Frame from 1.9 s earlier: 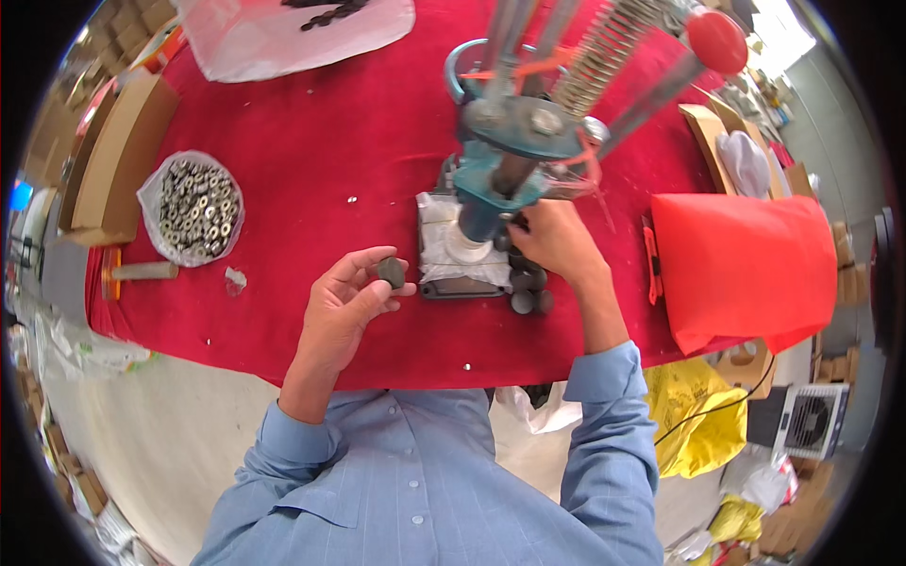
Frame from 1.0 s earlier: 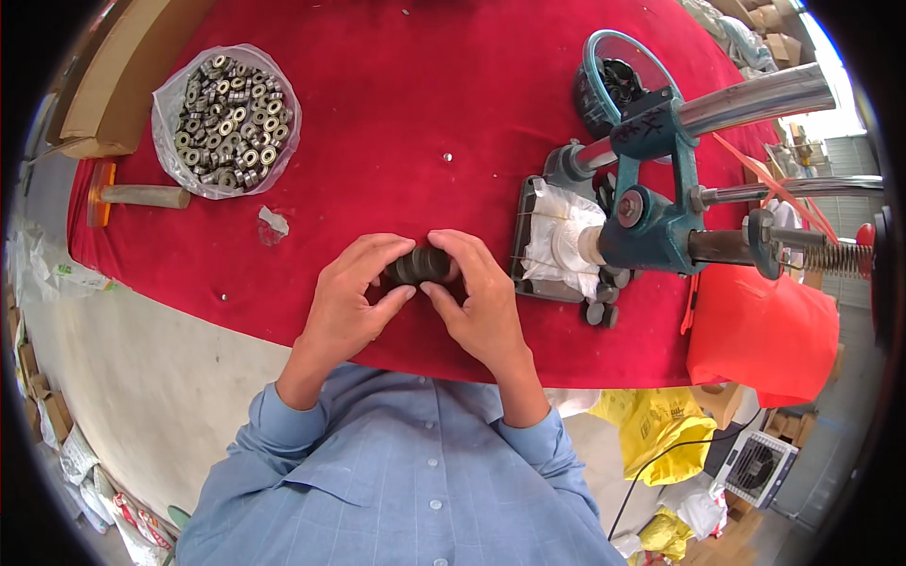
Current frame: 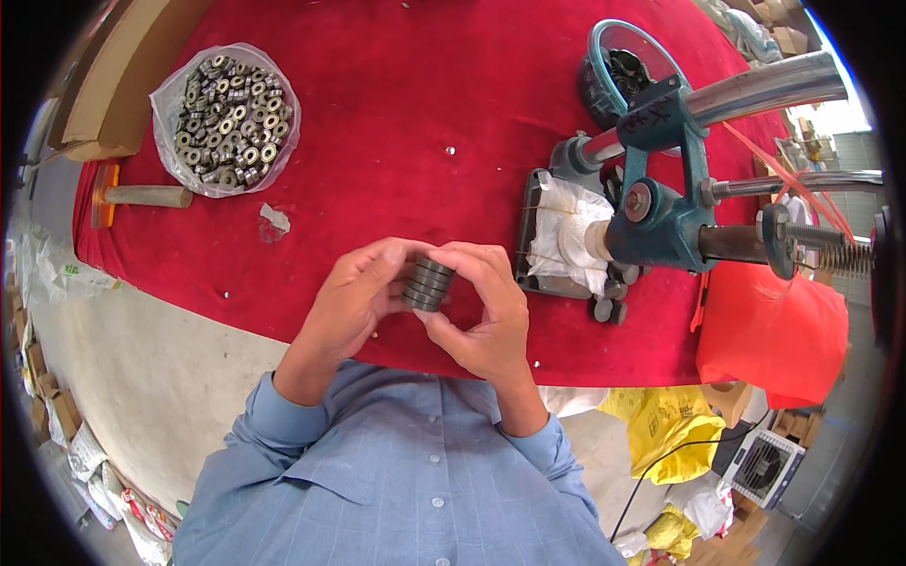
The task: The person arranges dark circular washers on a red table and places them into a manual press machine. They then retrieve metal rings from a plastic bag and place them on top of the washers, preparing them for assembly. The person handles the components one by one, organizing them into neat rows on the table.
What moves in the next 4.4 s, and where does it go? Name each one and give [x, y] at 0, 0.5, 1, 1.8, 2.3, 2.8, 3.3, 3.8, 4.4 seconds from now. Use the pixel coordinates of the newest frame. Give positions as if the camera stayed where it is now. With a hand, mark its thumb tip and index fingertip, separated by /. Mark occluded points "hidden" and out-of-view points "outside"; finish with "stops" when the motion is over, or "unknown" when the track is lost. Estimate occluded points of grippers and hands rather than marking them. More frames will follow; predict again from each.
stack of dark round discs: [428, 283] [443, 286] [442, 289] [415, 276] [364, 265] [309, 260] [377, 272] [444, 290] [454, 295]
left hand: [391, 241]/[433, 248] [391, 243]/[441, 249] [391, 241]/[450, 256] [378, 294]/[394, 234] [345, 289]/[353, 212] [296, 283]/[303, 231] [355, 290]/[374, 247] [419, 304]/[443, 267] [426, 307]/[459, 272]
right hand: [427, 305]/[434, 256] [442, 310]/[448, 259] [440, 312]/[446, 260] [422, 296]/[417, 248] [375, 286]/[378, 223] [325, 278]/[324, 204] [387, 292]/[399, 224] [451, 310]/[460, 264] [456, 317]/[469, 273]

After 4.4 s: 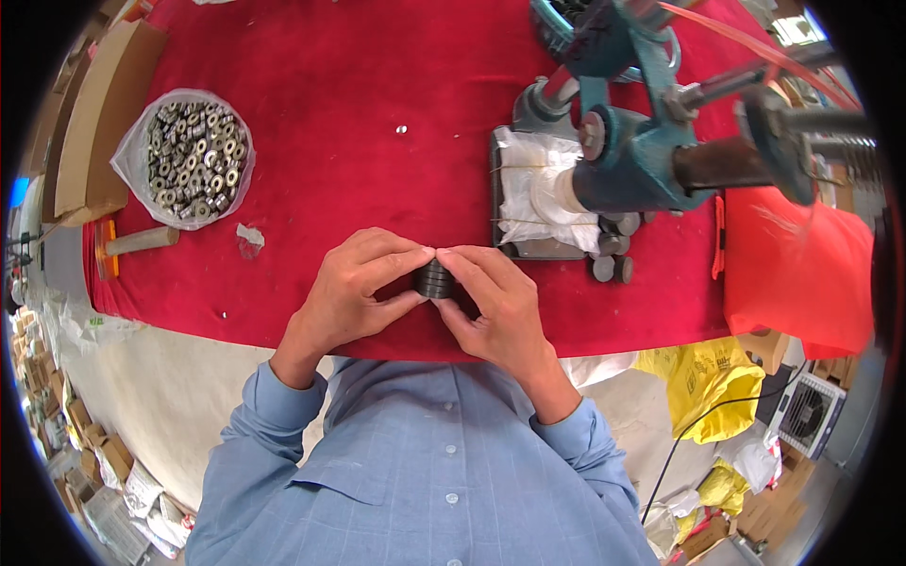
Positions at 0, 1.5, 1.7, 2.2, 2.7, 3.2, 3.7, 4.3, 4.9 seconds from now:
stack of dark round discs: [435, 279] [584, 154] [609, 187] [679, 268] [667, 293] hidden hidden hidden hidden
small pile of thick dark discs: [616, 246] [598, 238] [609, 250] [647, 281] [657, 289] [664, 299] [669, 316] hidden hidden
single thick dark disc: hidden hidden hidden [601, 214] [601, 214] [601, 214] [601, 214] [601, 214] [639, 299]
plain white sack of dark discs: [597, 369] [597, 369] [597, 369] [597, 369] [597, 369] [597, 369] [597, 369] [597, 369] [588, 311]
left hand: [412, 295]/[432, 254] [590, 322]/[606, 248] [595, 337]/[612, 260] [632, 313]/[680, 254] [639, 304]/[681, 274] [670, 307]/[696, 265] [697, 306]/[700, 290] [700, 337]/[696, 331] [590, 215]/[612, 200]
right hand: [443, 300]/[442, 253] [568, 169]/[562, 138] [597, 196]/[594, 175] [671, 267]/[678, 243] [670, 312]/[682, 300] [692, 299]/[706, 280] [693, 316]/[695, 296] [689, 334]/[682, 326] [596, 354]/[612, 360]

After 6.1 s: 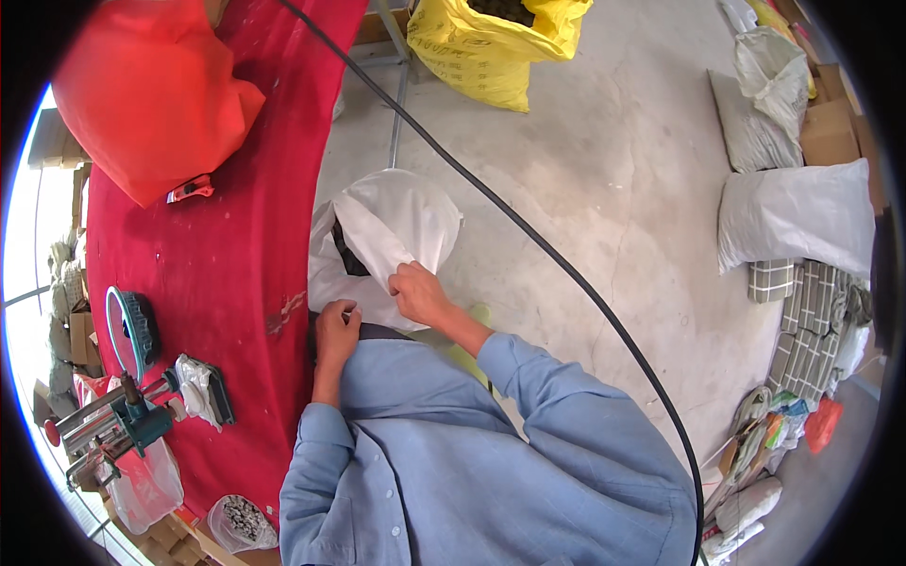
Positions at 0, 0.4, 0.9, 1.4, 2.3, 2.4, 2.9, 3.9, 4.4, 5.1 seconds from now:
plain white sack of dark discs: [382, 248] [368, 231] [364, 237] [372, 255] [369, 253] [365, 253] [366, 247] [370, 255] [261, 352] [261, 352]
white woven sack with red print: [144, 484] [144, 484] [144, 484] [144, 484] [144, 484] [144, 484] [144, 484] [144, 484] [144, 484] [128, 463]
left hand: [357, 312]/[350, 303] [334, 290]/[313, 291] [339, 294]/[312, 296] [348, 320]/[324, 320] [342, 316]/[325, 316] [342, 316]/[325, 316] [346, 324]/[332, 323] [362, 301]/[358, 295] [238, 492]/[238, 479] [128, 510]/[119, 510]
right hand: [400, 289]/[393, 293] [425, 175]/[419, 168] [353, 185]/[364, 154] [340, 180]/[337, 153] [431, 226]/[450, 234] [430, 224]/[448, 233] [453, 208]/[469, 219] [372, 181]/[373, 163] [227, 473]/[219, 461] [178, 427]/[165, 436]

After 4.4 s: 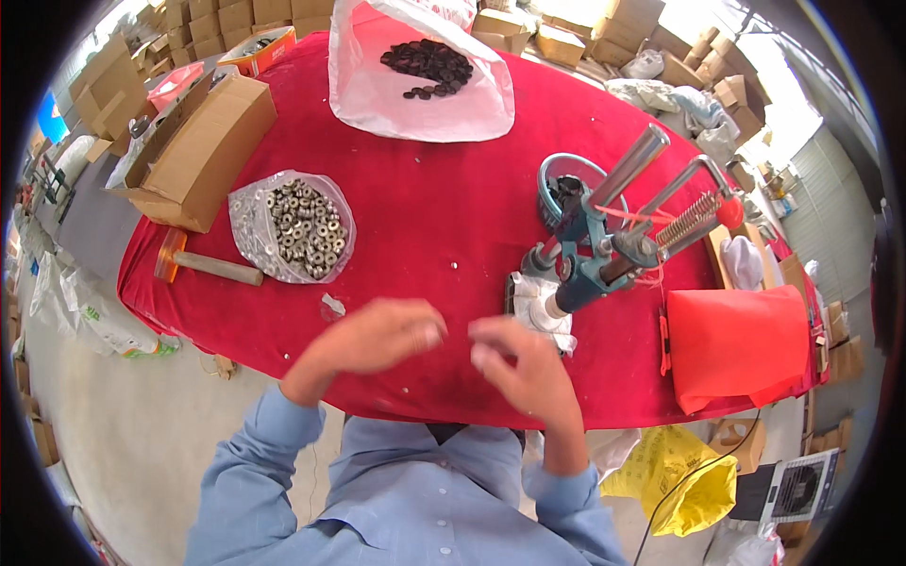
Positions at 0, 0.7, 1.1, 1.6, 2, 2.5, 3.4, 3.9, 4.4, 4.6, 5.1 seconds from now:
white woven sack with red print: [418, 74] [426, 50] [431, 64] [450, 74] [424, 79] [389, 107] stops
large heap of dark round caps: [428, 67] [428, 67] [428, 67] [428, 67] [428, 67] [428, 67] [438, 153] [436, 247] [439, 282] stops
left hand: [431, 332]/[435, 326] outside outside [421, 22]/[433, 7] outside [425, 152]/[431, 144] [434, 128]/[431, 120] [436, 213]/[436, 205] [402, 286]/[392, 247] [389, 273]/[375, 234] [404, 316]/[410, 280]
right hand: [480, 348]/[481, 325] [423, 157]/[420, 131] [415, 171]/[411, 162] [422, 195]/[411, 173] [415, 193]/[407, 172] [448, 115]/[458, 109] [441, 117]/[448, 106] [445, 216]/[447, 207] [415, 289]/[425, 251] [400, 261]/[410, 231] [421, 311]/[449, 270]

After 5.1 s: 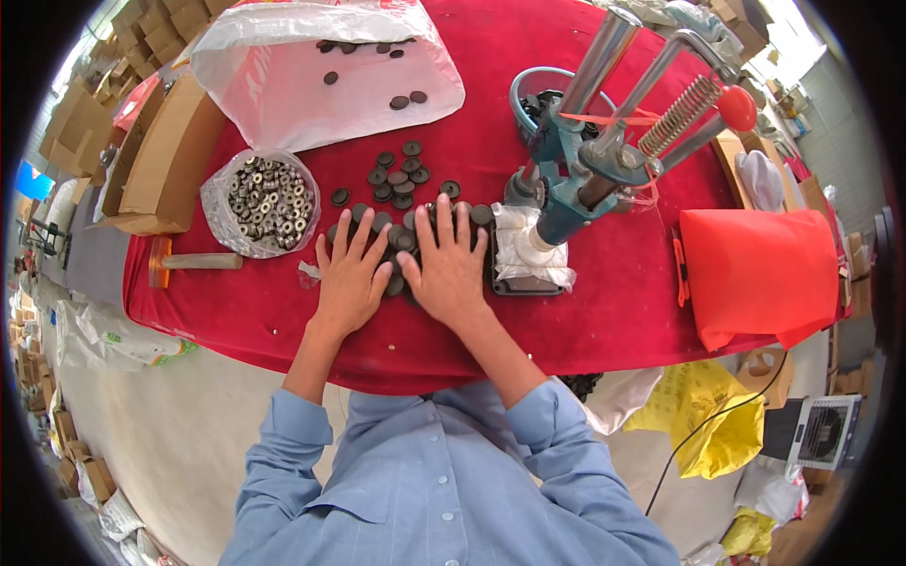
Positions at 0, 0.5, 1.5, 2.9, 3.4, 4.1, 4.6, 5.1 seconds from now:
large heap of dark round caps: [401, 229] [402, 232] [408, 238] [401, 236] [409, 236] [419, 250] [415, 261] [415, 261]
teal manual press machine: [569, 191] [569, 191] [569, 191] [632, 217] stops
left hand: [384, 266]/[385, 229] [380, 154]/[383, 128] [343, 245]/[337, 211] [425, 263]/[417, 208] [380, 237]/[375, 189] [406, 254]/[401, 219] [401, 198]/[404, 177] [408, 217]/[411, 192]
right hand: [401, 259]/[423, 210] [395, 249]/[402, 210] [548, 278]/[568, 256] [613, 267]/[646, 245] [414, 277]/[414, 226] [439, 274]/[445, 236] [428, 165]/[416, 154] [446, 159]/[447, 145]

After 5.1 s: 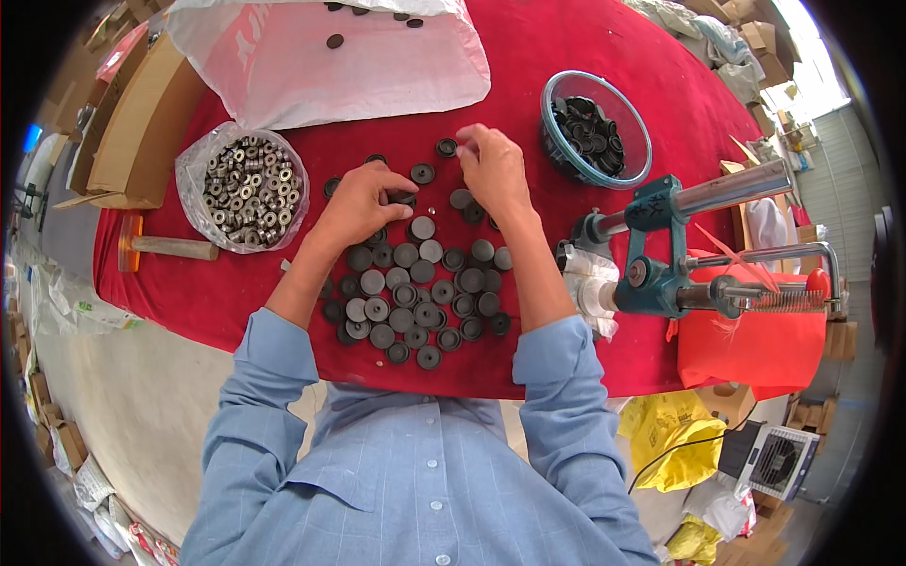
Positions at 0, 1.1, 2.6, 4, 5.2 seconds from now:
left hand: [407, 216]/[413, 188] [346, 245]/[346, 223] [363, 212]/[357, 187] [345, 228]/[349, 209] [380, 240]/[382, 218]
right hand: [458, 156]/[460, 139] [405, 219]/[405, 202] [519, 216]/[523, 195] [515, 237]/[521, 222] [464, 264]/[467, 243]

